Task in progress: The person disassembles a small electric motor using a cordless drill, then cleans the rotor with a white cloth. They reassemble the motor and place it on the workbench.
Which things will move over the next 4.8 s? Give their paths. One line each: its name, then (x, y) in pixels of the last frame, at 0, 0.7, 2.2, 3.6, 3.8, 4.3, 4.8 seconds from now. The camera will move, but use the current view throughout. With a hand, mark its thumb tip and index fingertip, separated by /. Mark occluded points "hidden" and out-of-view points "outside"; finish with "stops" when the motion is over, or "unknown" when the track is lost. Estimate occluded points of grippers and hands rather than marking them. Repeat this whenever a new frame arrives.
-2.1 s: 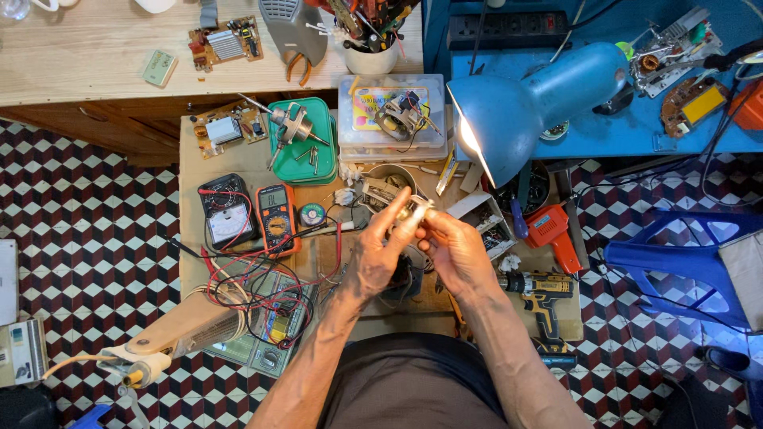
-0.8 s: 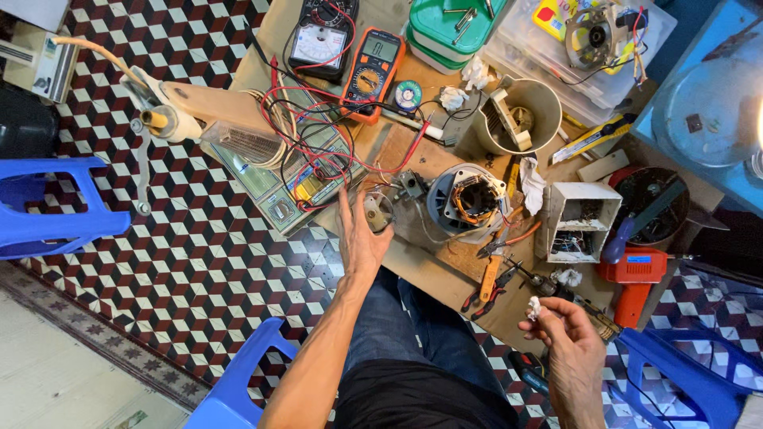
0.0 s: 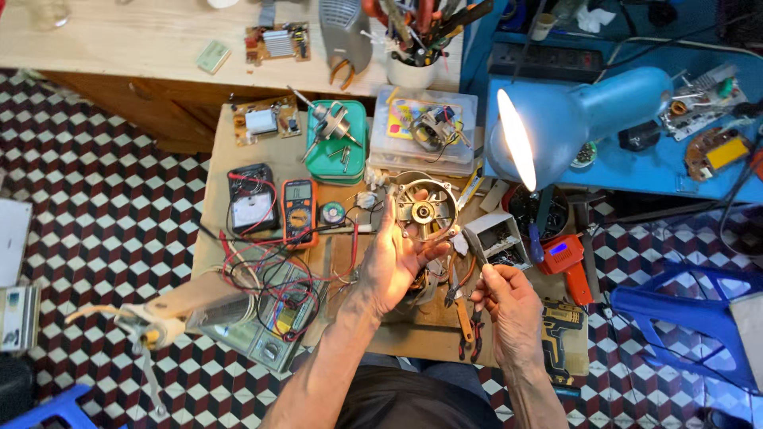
round metal motor end cover: (423, 211) (456, 187) (463, 168) (464, 168) (464, 168) (467, 169) (454, 178)
left hand: (383, 202)/(425, 194) (427, 164)/(456, 176) (427, 147)/(460, 161) (432, 146)/(452, 125) (432, 145)/(452, 123) (441, 148)/(454, 120) (428, 154)/(441, 137)
right hand: (490, 271)/(485, 272) (499, 268)/(490, 272) (481, 197)/(495, 176) (482, 205)/(498, 177) (483, 203)/(497, 176) (484, 204)/(499, 178) (479, 216)/(484, 193)

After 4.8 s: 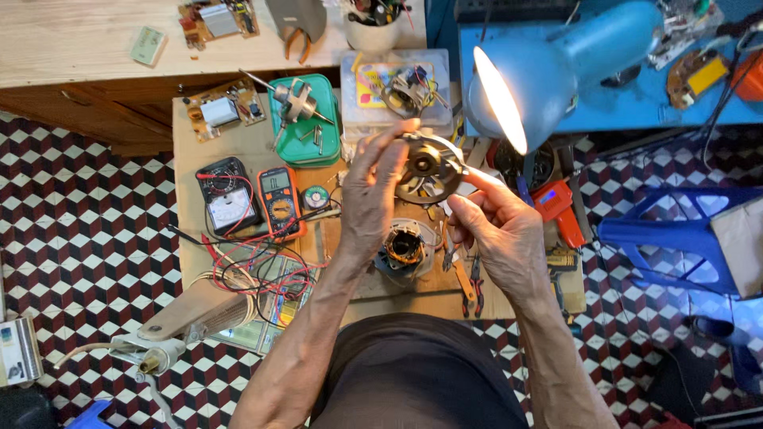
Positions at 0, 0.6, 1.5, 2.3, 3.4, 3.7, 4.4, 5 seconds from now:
round metal motor end cover: (427, 168) (261, 256) (270, 313) (306, 292) (324, 251) (327, 248) (327, 264) (386, 319)
left hand: (396, 150)/(406, 125) (230, 257)/(250, 248) (238, 316)/(261, 307) (277, 292)/(301, 281) (295, 259)/(312, 250) (301, 253)/(316, 238) (300, 275)/(309, 258) (364, 344)/(362, 317)
right hand: (459, 204)/(460, 177) (473, 275)/(472, 273) (439, 268)/(446, 250) (400, 293)/(410, 267) (374, 267)/(386, 224) (472, 262)/(486, 241) (520, 304)/(527, 289) (518, 294)/(514, 278)

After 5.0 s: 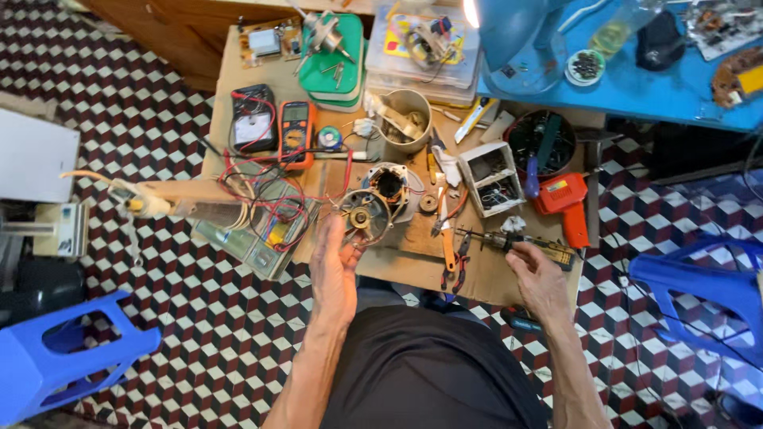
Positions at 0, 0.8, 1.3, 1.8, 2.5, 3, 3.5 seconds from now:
round metal motor end cover: (361, 217) (402, 241) (426, 234) (433, 234) (439, 248) (440, 252) (454, 252)
left hand: (332, 225)/(342, 211) (374, 247)/(402, 238) (385, 261)/(398, 251) (362, 257)/(378, 251) (335, 279)/(347, 268) (394, 239)/(381, 226) (378, 228)/(360, 212)
right hand: (509, 255)/(511, 244) (402, 278)/(410, 207) (445, 245)/(424, 225) (459, 231)/(433, 219) (461, 243)/(439, 234) (461, 251)/(442, 239) (475, 249)/(456, 238)

